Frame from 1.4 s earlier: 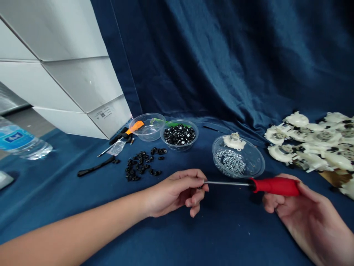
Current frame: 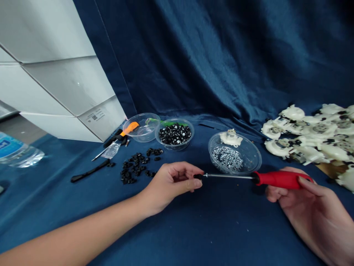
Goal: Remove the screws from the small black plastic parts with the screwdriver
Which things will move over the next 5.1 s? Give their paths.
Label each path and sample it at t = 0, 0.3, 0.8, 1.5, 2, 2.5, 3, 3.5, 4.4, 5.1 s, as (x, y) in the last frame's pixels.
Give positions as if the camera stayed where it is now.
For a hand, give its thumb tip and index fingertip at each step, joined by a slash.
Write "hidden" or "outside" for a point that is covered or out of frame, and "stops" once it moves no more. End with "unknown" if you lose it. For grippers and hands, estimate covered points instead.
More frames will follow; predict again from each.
red-handled screwdriver: (270, 179) (270, 179) (268, 180) (267, 180) (267, 180) (266, 181) (267, 181) (264, 182) stops
small black plastic part: (198, 177) (199, 176) (198, 176) (198, 177) (198, 177) (197, 177) (196, 175) (194, 174) (194, 173) (193, 171)
left hand: (204, 183)/(204, 176) (204, 182)/(204, 175) (204, 181)/(206, 173) (205, 182)/(206, 176) (205, 185)/(201, 177) (204, 183)/(200, 177) (204, 181)/(200, 177) (203, 180)/(197, 175) (202, 178)/(197, 175) (201, 175)/(196, 172)
right hand: (294, 174)/(281, 172) (293, 174)/(280, 172) (293, 176)/(279, 172) (291, 177)/(280, 174) stops

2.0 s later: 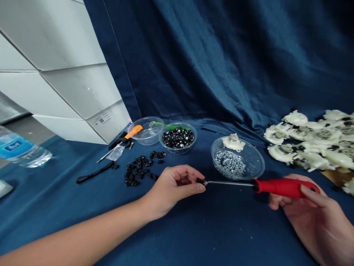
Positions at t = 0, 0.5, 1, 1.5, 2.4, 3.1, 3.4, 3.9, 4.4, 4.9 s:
small black plastic part: (201, 181) (200, 181) (199, 179) (197, 178) (197, 177) (196, 174) (194, 172) (193, 173) (198, 177) (200, 180)
left hand: (208, 189)/(204, 181) (207, 187)/(203, 181) (207, 185)/(203, 181) (206, 184)/(200, 179) (205, 181)/(200, 179) (204, 179)/(199, 176) (203, 177)/(198, 174) (202, 178)/(197, 175) (205, 182)/(203, 177) (205, 184)/(207, 179)
right hand: (294, 185)/(284, 180) (295, 184)/(284, 179) (294, 183)/(283, 181) (293, 186)/(282, 181) (294, 185)/(281, 179) (295, 186)/(280, 179) (294, 187)/(280, 178) (293, 190)/(281, 180) (289, 190)/(283, 180) (293, 187)/(284, 188)

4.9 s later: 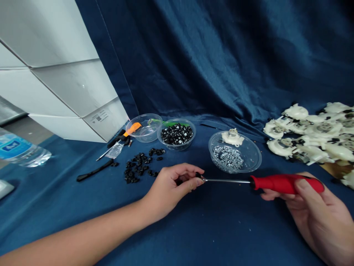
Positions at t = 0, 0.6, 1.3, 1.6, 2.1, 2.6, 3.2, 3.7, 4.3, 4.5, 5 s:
red-handled screwdriver: (270, 183) (265, 189) (265, 182) (264, 183) (266, 182) (266, 182) (266, 182) (267, 181) (266, 181) stops
small black plastic part: (199, 176) (195, 171) (195, 170) (194, 170) (197, 174) (197, 174) (198, 176) (199, 176) (197, 172) (198, 173) (197, 175)
left hand: (204, 180)/(205, 175) (202, 174)/(200, 170) (202, 174)/(199, 170) (201, 173)/(198, 170) (203, 178)/(202, 174) (202, 178)/(204, 174) (202, 180)/(206, 176) (203, 180)/(207, 176) (200, 175)/(206, 167) (201, 176)/(207, 169) (202, 178)/(207, 175)
right hand: (291, 180)/(282, 182) (289, 182)/(275, 178) (293, 179)/(278, 174) (292, 179)/(277, 174) (294, 177)/(281, 172) (296, 178)/(282, 174) (290, 181)/(279, 176) (299, 178)/(281, 170) (290, 176)/(279, 173) (289, 177)/(277, 175) (292, 176)/(275, 179)

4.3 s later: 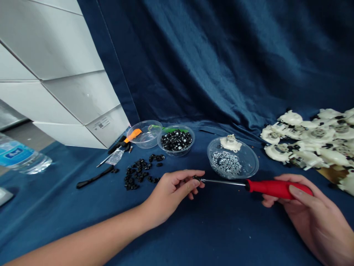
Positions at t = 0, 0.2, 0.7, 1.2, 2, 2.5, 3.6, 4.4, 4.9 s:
red-handled screwdriver: (264, 187) (263, 187) (262, 188) (263, 186) (260, 184) (262, 184) (265, 189) (271, 195) (271, 193)
small black plastic part: (197, 178) (197, 179) (196, 181) (198, 183) (198, 183) (198, 183) (198, 183) (200, 188) (202, 190)
left hand: (199, 181)/(206, 173) (200, 182)/(206, 175) (202, 184)/(207, 181) (202, 186)/(208, 181) (202, 186)/(208, 183) (203, 187)/(205, 183) (203, 185)/(203, 184) (205, 191)/(208, 191) (205, 193)/(209, 193)
right hand: (287, 182)/(276, 179) (286, 182)/(275, 180) (288, 182)/(273, 185) (281, 186)/(277, 175) (283, 183)/(272, 175) (285, 182)/(275, 175) (290, 181)/(276, 182) (292, 188)/(284, 186) (292, 183)/(282, 186)

